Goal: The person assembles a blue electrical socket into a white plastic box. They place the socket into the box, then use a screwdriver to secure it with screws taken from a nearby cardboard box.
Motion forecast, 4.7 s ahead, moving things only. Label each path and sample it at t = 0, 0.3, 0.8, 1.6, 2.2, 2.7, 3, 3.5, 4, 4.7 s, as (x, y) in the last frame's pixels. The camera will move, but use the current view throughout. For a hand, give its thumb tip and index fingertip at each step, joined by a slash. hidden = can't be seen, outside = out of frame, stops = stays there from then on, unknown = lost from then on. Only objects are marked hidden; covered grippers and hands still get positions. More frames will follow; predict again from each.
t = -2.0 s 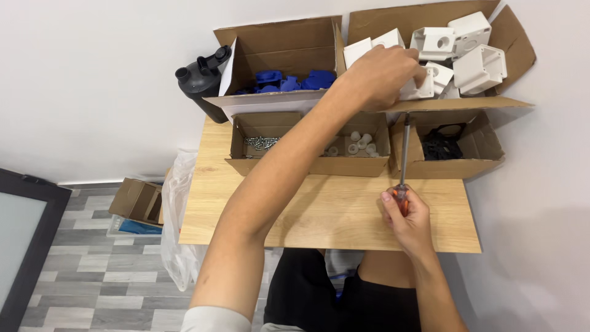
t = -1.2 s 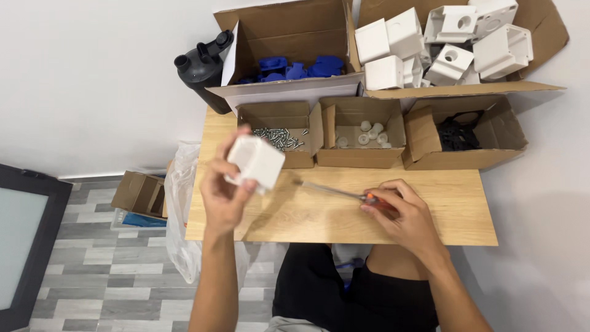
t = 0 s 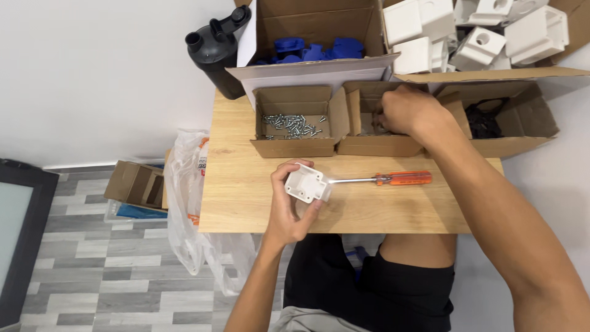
white plastic box: (307, 184) (310, 182) (318, 183) (320, 185) (324, 190) (330, 195) (338, 203) (348, 207) stops
small translucent white cap: hidden hidden (358, 173) (342, 182) (346, 191) hidden hidden hidden hidden hidden
left hand: (323, 200)/(299, 170) (327, 198)/(301, 166) (338, 199)/(314, 163) (341, 202)/(318, 166) (344, 210)/(323, 171) (347, 210)/(337, 187) (356, 219)/(346, 196) (368, 223)/(353, 190) (309, 149)/(304, 136) (336, 31)/(323, 21)
right hand: (379, 122)/(386, 116) (388, 121)/(381, 112) (364, 181)/(354, 166) (348, 188)/(339, 181) (345, 194)/(347, 186) (350, 176)/(352, 204) (357, 186)/(363, 215) (378, 198)/(387, 208) (379, 199)/(386, 212) (381, 197)/(392, 212)

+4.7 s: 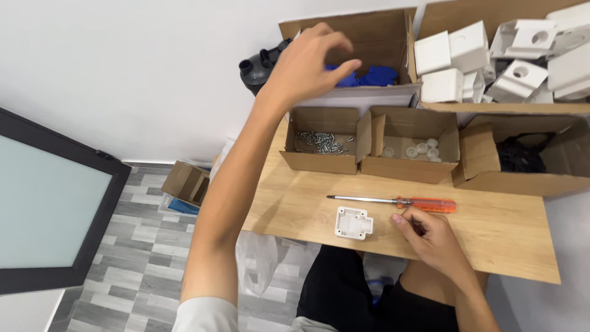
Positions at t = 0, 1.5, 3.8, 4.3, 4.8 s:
blue electrical socket: hidden (298, 134) (302, 212) (305, 211) (314, 211)
left hand: (358, 64)/(349, 55) (319, 160)/(310, 107) (351, 246)/(345, 231) (314, 224)/(300, 210) (316, 228)/(306, 207)

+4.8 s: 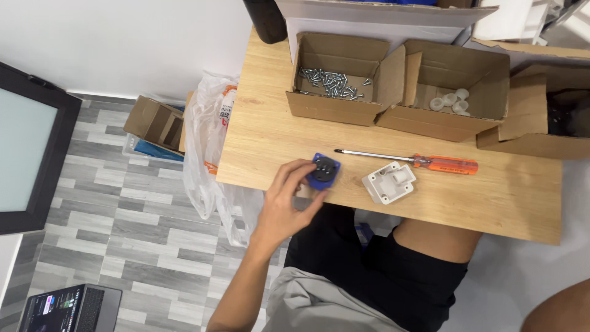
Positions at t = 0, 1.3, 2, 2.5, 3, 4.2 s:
blue electrical socket: (324, 172) (332, 166) (333, 164) (334, 165) (336, 167) (357, 183)
black rubber gasket: hidden (324, 163) (333, 162) (334, 163) (337, 166) (356, 179)
left hand: (325, 191)/(315, 166) (312, 170)/(312, 167) (324, 169)/(327, 168) (325, 169)/(328, 169) (326, 175)/(327, 175) (353, 195)/(346, 173)
right hand: (559, 152)/(579, 148) (356, 189)/(362, 172) (349, 169)/(346, 169) (348, 171)/(345, 171) (346, 176)/(346, 175) (367, 188)/(367, 182)

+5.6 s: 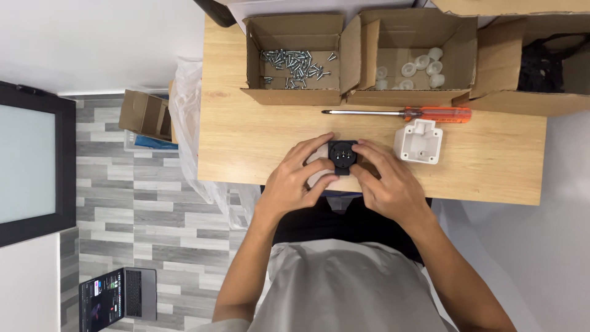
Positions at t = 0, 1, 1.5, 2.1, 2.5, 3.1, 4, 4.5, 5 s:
white plastic box: (419, 142) (419, 142) (419, 142) (419, 142) (419, 142) (419, 142) (419, 142) (373, 162) (365, 161)
blue electrical socket: (343, 156) (342, 150) (346, 151) (347, 153) (350, 167) (350, 172) (337, 163) (322, 153) (358, 151)
black rubber gasket: (343, 157) (342, 149) (346, 151) (347, 154) (350, 166) (350, 172) (336, 164) (324, 151) hidden
left hand: (338, 172)/(334, 169) (338, 160)/(336, 140) (336, 154)/(337, 151) (337, 152)/(334, 148) (340, 184)/(347, 146) (340, 184)/(344, 149) (338, 182)/(332, 142) (322, 175)/(318, 131) (372, 175)/(358, 128)
right hand: (355, 165)/(352, 167) (354, 151)/(353, 147) (356, 150)/(357, 149) (357, 150)/(360, 151) (368, 161)/(377, 157) (381, 189)/(386, 186) (408, 169)/(448, 132) (367, 179)/(388, 136) (375, 175)/(390, 131)

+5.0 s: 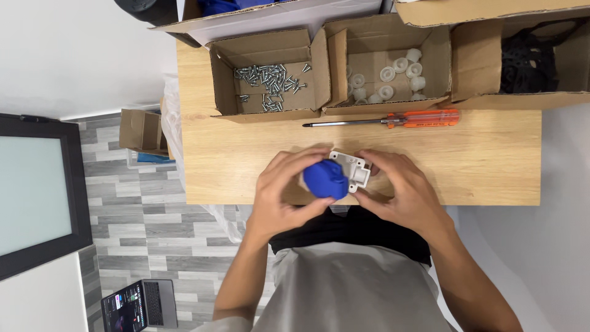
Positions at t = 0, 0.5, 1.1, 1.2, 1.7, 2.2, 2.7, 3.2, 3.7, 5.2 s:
blue electrical socket: (325, 179) (348, 174) stops
left hand: (342, 202)/(324, 155) (357, 190)/(350, 152) (356, 190)/(352, 153) (356, 190)/(352, 153) (352, 196)/(348, 156) (355, 194)/(357, 157) (295, 88)/(296, 82) (277, 80)/(287, 78) (277, 85)/(286, 80) (346, 200)/(352, 200)
right hand: (352, 195)/(362, 150) (347, 193)/(356, 149) (348, 191)/(356, 151) (348, 191)/(355, 151) (348, 191)/(354, 151) (349, 192)/(356, 154) (345, 193)/(353, 158) stops

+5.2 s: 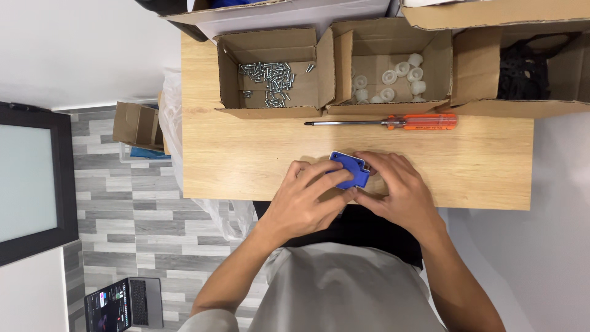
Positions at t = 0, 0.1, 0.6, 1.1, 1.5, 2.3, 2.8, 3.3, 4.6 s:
white plastic box: (349, 172) (349, 171) (341, 172) (323, 162) stops
orange-handled screwdriver: (382, 123) (382, 123) (382, 123) (414, 144) (479, 133) (439, 168) (442, 159) (385, 171) (364, 163)
blue electrical socket: (349, 171) (349, 170) (342, 171) (323, 161) stops
small metal screw: hidden hidden (350, 187) (338, 170) (339, 165) (340, 168) (341, 166) (318, 170) (312, 170)
left hand: (349, 195)/(355, 195) (347, 194)/(356, 193) (353, 189)/(354, 166) (334, 175)/(326, 150) stops
right hand: (347, 187)/(356, 153) (347, 187)/(355, 153) (405, 149)/(405, 124) (437, 158)/(449, 140) (566, 141)/(565, 134) (520, 183)/(519, 143) (518, 165)/(519, 123) (447, 192)/(431, 157) (402, 170)/(385, 125)

